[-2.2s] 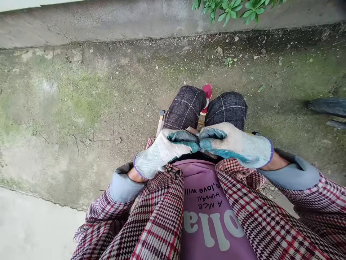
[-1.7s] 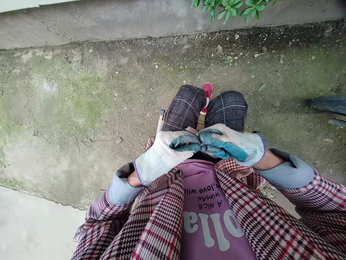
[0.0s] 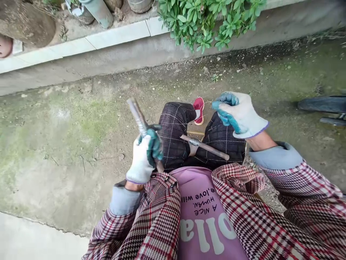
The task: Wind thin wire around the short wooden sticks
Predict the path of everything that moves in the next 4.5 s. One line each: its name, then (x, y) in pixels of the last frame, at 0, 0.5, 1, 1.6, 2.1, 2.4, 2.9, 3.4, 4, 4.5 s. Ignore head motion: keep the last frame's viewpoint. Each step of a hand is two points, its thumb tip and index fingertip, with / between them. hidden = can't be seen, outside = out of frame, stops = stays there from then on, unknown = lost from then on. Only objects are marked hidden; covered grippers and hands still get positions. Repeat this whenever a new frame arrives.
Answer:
thin wooden stick with small wire coil: (146, 135) (120, 135) (114, 132) (101, 136) (99, 143) (107, 144) (114, 123) (165, 105) (176, 112) (189, 123)
thick wooden stick with large wire coil: (204, 147) (204, 147) (204, 147) (207, 143) (283, 105) (306, 98) outside (247, 100) (178, 104) (163, 129)
left hand: (155, 132)/(158, 130) (123, 124)/(130, 125) (121, 125)/(124, 125) (102, 125)/(107, 128) (95, 133)/(101, 134) (102, 133)/(109, 133) (118, 113)/(121, 114) (169, 95)/(167, 91) (190, 105)/(187, 101) (167, 121)/(174, 119)
right hand: (212, 105)/(220, 108) (218, 112)/(226, 114) (215, 113)/(223, 115) (209, 148)/(204, 142) (264, 112)/(269, 108) (286, 102)/(283, 95) outside unknown

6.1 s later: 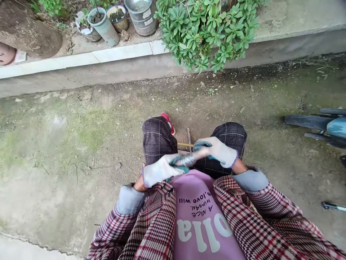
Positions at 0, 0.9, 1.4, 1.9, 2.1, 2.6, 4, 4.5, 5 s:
thick wooden stick with large wire coil: (189, 158) (161, 131) (151, 132) (143, 136) (142, 138) (150, 142) hidden hidden hidden
left hand: (189, 172)/(186, 164) (168, 129)/(171, 132) (159, 133)/(159, 139) (150, 133)/(152, 139) (151, 136)/(152, 142) (165, 138)/(161, 136) unknown
right hand: (195, 148)/(193, 150) (194, 138)/(190, 140) (193, 143)/(190, 142) (200, 144)/(196, 147) (201, 146)/(198, 149) (200, 151)/(191, 151) (198, 154)/(192, 153) (199, 149)/(194, 149) (202, 143)/(195, 141)

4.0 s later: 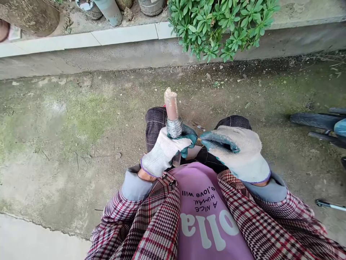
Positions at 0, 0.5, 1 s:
right hand: (205, 143)/(199, 142) (207, 138)/(201, 138) (209, 133)/(203, 130)

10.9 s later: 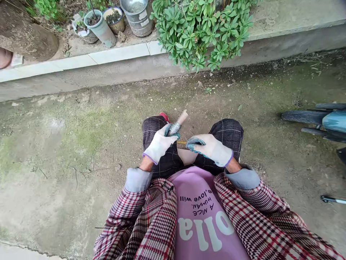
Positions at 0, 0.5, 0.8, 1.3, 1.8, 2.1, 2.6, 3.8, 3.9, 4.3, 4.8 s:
thin wooden stick with small wire coil: hidden hidden hidden hidden (192, 151) (189, 153) (192, 151) (208, 151) (200, 153) (193, 149) (201, 132)
thick wooden stick with large wire coil: (173, 130) (176, 139) (171, 131) (168, 131) (168, 131) (168, 131) (167, 131) (178, 141) (179, 142) (157, 128) (148, 134)
left hand: (180, 138)/(179, 132) (184, 145)/(183, 136) (181, 136)/(179, 130) (178, 137)/(176, 128) stops
right hand: (190, 145)/(187, 147) (193, 140)/(190, 142) (191, 142)/(186, 141) (189, 140)/(187, 144) (194, 127)/(195, 139) (190, 134)/(194, 139) (187, 137)/(188, 142) (192, 141)/(193, 145) (191, 142)/(190, 145) (191, 149)/(184, 147) (197, 132)/(199, 132)

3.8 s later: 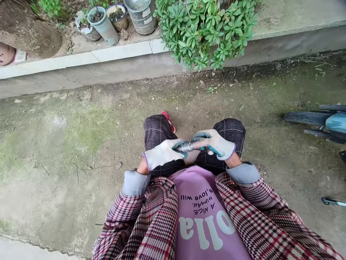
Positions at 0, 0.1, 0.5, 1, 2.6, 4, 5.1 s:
thin wooden stick with small wire coil: (209, 150) (201, 152) (195, 147) (203, 131) hidden (193, 101) hidden
thick wooden stick with large wire coil: (179, 139) (180, 140) (159, 126) (150, 132) (196, 65) (179, 72) (179, 93)
right hand: (194, 140)/(194, 143) (193, 141)/(192, 144) (192, 147)/(185, 146) (199, 131)/(200, 131) (198, 83)/(194, 76) (198, 82)/(198, 85) (195, 96)/(193, 99)

